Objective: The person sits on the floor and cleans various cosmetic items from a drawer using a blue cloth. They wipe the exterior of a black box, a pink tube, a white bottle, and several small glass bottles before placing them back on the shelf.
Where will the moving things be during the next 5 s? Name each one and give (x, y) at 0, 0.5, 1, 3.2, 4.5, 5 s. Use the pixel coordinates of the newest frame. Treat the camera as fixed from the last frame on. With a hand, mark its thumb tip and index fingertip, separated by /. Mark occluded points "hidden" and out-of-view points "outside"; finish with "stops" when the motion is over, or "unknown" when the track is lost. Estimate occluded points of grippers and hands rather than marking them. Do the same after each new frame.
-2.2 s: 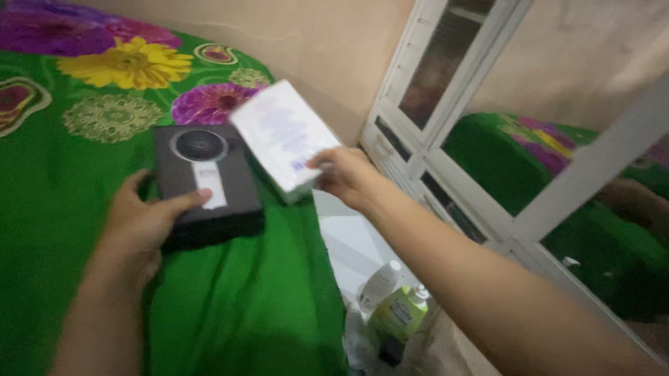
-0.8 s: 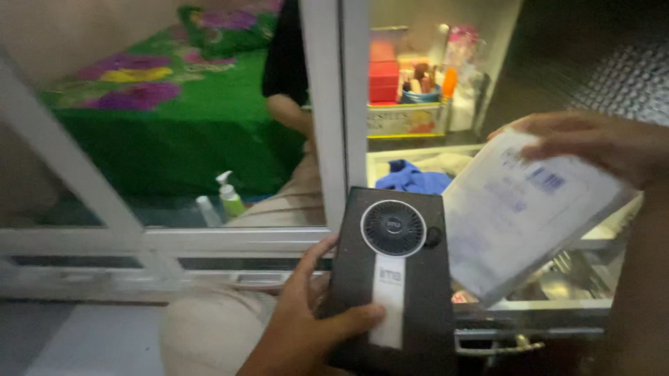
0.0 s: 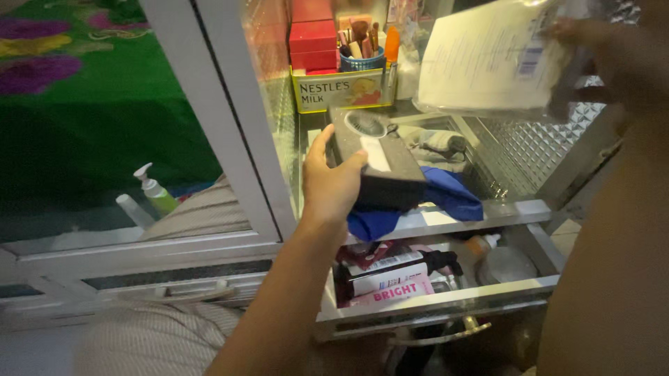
black foam box insert: (376, 157) (356, 162) stops
shallow black box tray: (385, 194) (339, 205) (339, 205) (339, 205) (339, 205) (361, 193)
white handheld fan: (370, 137) (349, 148) (349, 148) (349, 148) (349, 148) (345, 142)
white plastic-wrapped packet: (493, 57) (470, 84) (455, 89) outside outside outside
blue cloth: (434, 201) (434, 201) (434, 201) (434, 201) (434, 201) (407, 198)
left hand: (365, 152)/(334, 121) (456, 93)/(432, 106) (478, 121)/(394, 72) (396, 152)/(376, 126) (394, 155)/(376, 123) (365, 150)/(311, 128)
right hand: (559, 29)/(541, 43) (486, 109)/(521, 82) (471, 120)/(501, 86) outside outside (405, 202)/(403, 173)

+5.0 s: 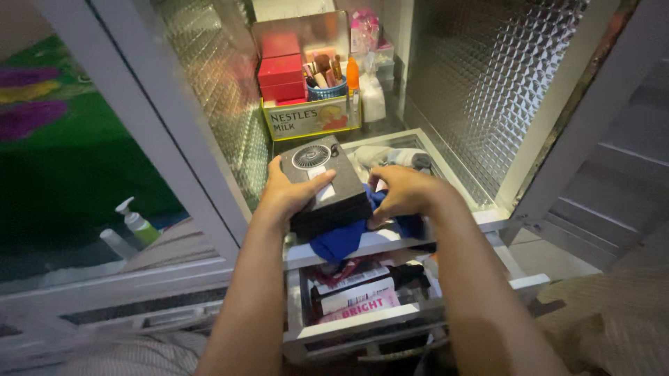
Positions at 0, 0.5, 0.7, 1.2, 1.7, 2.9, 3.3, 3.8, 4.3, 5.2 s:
black foam box insert: (324, 183) (332, 168) (348, 166) (353, 165) (366, 170) (402, 191) (400, 192) (388, 199) (399, 195) (404, 198)
shallow black box tray: (332, 217) (339, 219) (359, 218) (329, 180) (341, 180) (317, 181) (326, 209) (327, 217) stops
white handheld fan: (316, 168) (327, 152) (343, 153) (352, 149) (363, 157) (396, 174) (394, 178) (382, 182) (408, 130) (429, 109)
blue cloth: (371, 221) (412, 186) (459, 205) stops
left hand: (333, 176)/(283, 157) (337, 166)/(317, 162) (355, 166)/(334, 165) (312, 146)/(342, 142) (341, 147)/(364, 146) (279, 170)/(311, 159) (309, 182)/(268, 170) (384, 210)/(349, 157) (384, 197)/(355, 150) (386, 147)/(395, 154)
right hand: (377, 223)/(374, 194) (434, 154)/(437, 132) (387, 148)/(390, 128) (350, 163)/(358, 140) (358, 167)/(355, 166) (378, 194)/(408, 151) (406, 176)/(414, 166) (388, 206)/(412, 182) (428, 137)/(416, 147) (440, 119)/(429, 130)

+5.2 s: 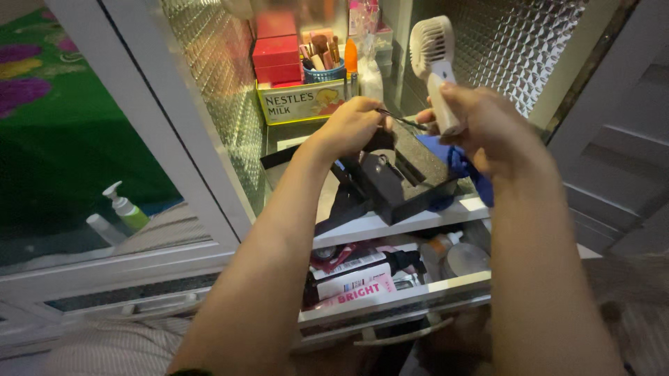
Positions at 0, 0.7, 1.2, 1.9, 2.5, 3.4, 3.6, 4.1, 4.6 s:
black foam box insert: (402, 172) (395, 181) (391, 182) (392, 173) (392, 169) (391, 174) (405, 178) (409, 179) (387, 179)
white handheld fan: (437, 71) (392, 131) (380, 149) (371, 147) (376, 166) (376, 166) (376, 166) (376, 166) (354, 160)
blue cloth: (465, 167) (465, 167) (465, 167) (465, 167) (434, 149) (400, 188) (431, 213) (450, 142) (446, 167)
left hand: (386, 119)/(395, 127) (361, 143)/(358, 131) (349, 152)/(352, 136) (360, 143)/(352, 126) (412, 223)/(419, 172) (408, 227)/(364, 122) (406, 224)/(375, 121) (347, 232)/(345, 206) (335, 226)/(345, 213)
right hand: (445, 85)/(433, 100) (389, 153)/(415, 153) (386, 178)/(413, 157) (384, 158)/(380, 143) (444, 120)/(449, 113) (421, 176)/(404, 178) (458, 181)/(441, 183) (482, 115)/(471, 83) (352, 178)/(397, 139)

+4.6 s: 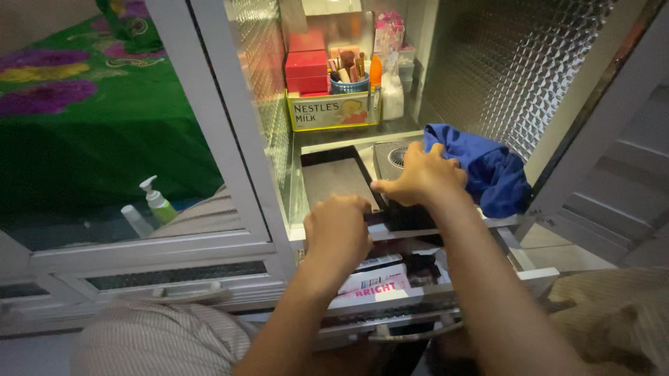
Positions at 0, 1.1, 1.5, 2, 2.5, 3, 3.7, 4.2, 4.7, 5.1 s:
black foam box insert: (410, 186) (362, 178) (357, 176) (357, 178) (352, 176) (367, 177) (467, 84) (443, 90) (444, 94) (439, 89)
shallow black box tray: (339, 186) (335, 192) (333, 190) (332, 191) (331, 190) (351, 192) (456, 114) (447, 112) (439, 110) (435, 104)
white handheld fan: (401, 159) (351, 161) (348, 162) (348, 165) (348, 168) (370, 166) (470, 64) (454, 72) (443, 78) (439, 75)
left hand: (358, 228)/(368, 217) (381, 233)/(350, 196) (380, 233)/(344, 191) (384, 231)/(342, 185) (383, 228)/(341, 185) (357, 217)/(335, 175) (410, 174)/(405, 173) (418, 165)/(412, 162) stops
right hand: (374, 184)/(417, 150) (360, 197)/(376, 135) (356, 195)/(369, 150) (361, 189)/(368, 152) (356, 194)/(362, 159) (358, 211)/(371, 148) (433, 108)/(482, 62) (416, 113)/(441, 85) (445, 117)/(435, 103) (443, 110)/(432, 99)

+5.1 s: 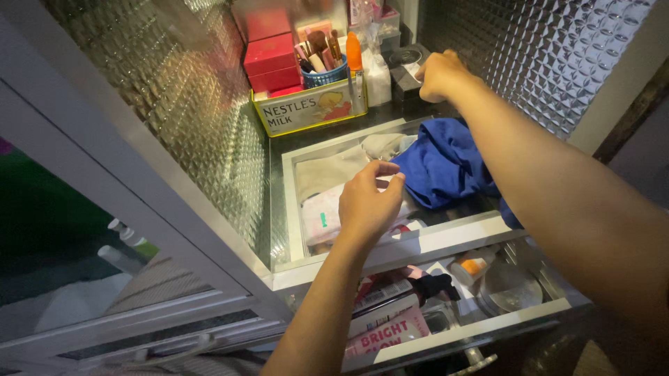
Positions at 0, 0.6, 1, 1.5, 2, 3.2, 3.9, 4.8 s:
black foam box insert: (412, 77) (423, 109) stops
shallow black box tray: (410, 96) (432, 128) stops
white handheld fan: (408, 62) (413, 93) stops
blue cloth: (450, 165) (457, 157) (336, 174) (465, 224) (343, 258) (477, 182) (477, 182) (431, 206)
pink tube with white cap: hidden hidden hidden hidden hidden hidden (390, 310) (320, 174)
left hand: (400, 175)/(395, 172) (362, 177)/(357, 168) (326, 209)/(301, 189) (356, 246)/(340, 224) (318, 227)/(299, 207) outside/(389, 371) (342, 308)/(331, 318) (298, 187)/(319, 182)
right hand: (429, 91)/(415, 78) (416, 167)/(406, 143) (301, 190)/(299, 166) (421, 204)/(423, 183) (312, 223)/(325, 206) (378, 303)/(372, 293) (360, 278)/(364, 276) (404, 119)/(401, 119)

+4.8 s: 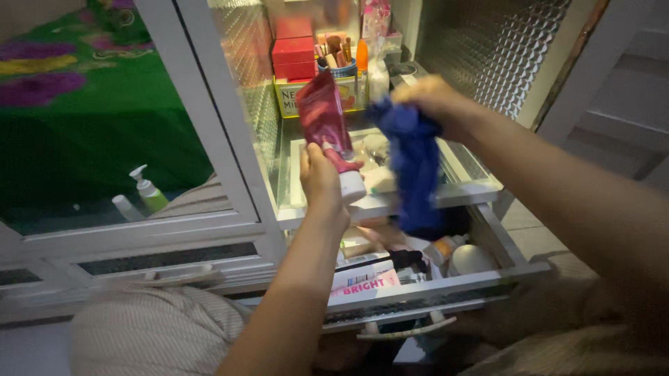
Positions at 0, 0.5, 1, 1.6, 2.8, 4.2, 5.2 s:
blue cloth: (413, 162) (385, 168) (371, 158) (380, 159) (384, 160) (347, 195) (381, 169)
pink tube with white cap: (330, 134) (347, 117) (342, 98) (347, 132) (350, 114) (303, 112) (352, 90)
left hand: (313, 141)/(328, 142) (352, 133)/(346, 121) (342, 104)/(328, 88) (311, 99)/(351, 115) (358, 114)/(355, 110) (327, 137)/(337, 132) (360, 126)/(367, 131)
right hand: (395, 100)/(392, 102) (349, 96)/(364, 112) (369, 82)/(373, 74) (381, 79)/(371, 114) (362, 102)/(363, 119) (327, 128)/(315, 125) (377, 101)/(372, 111)

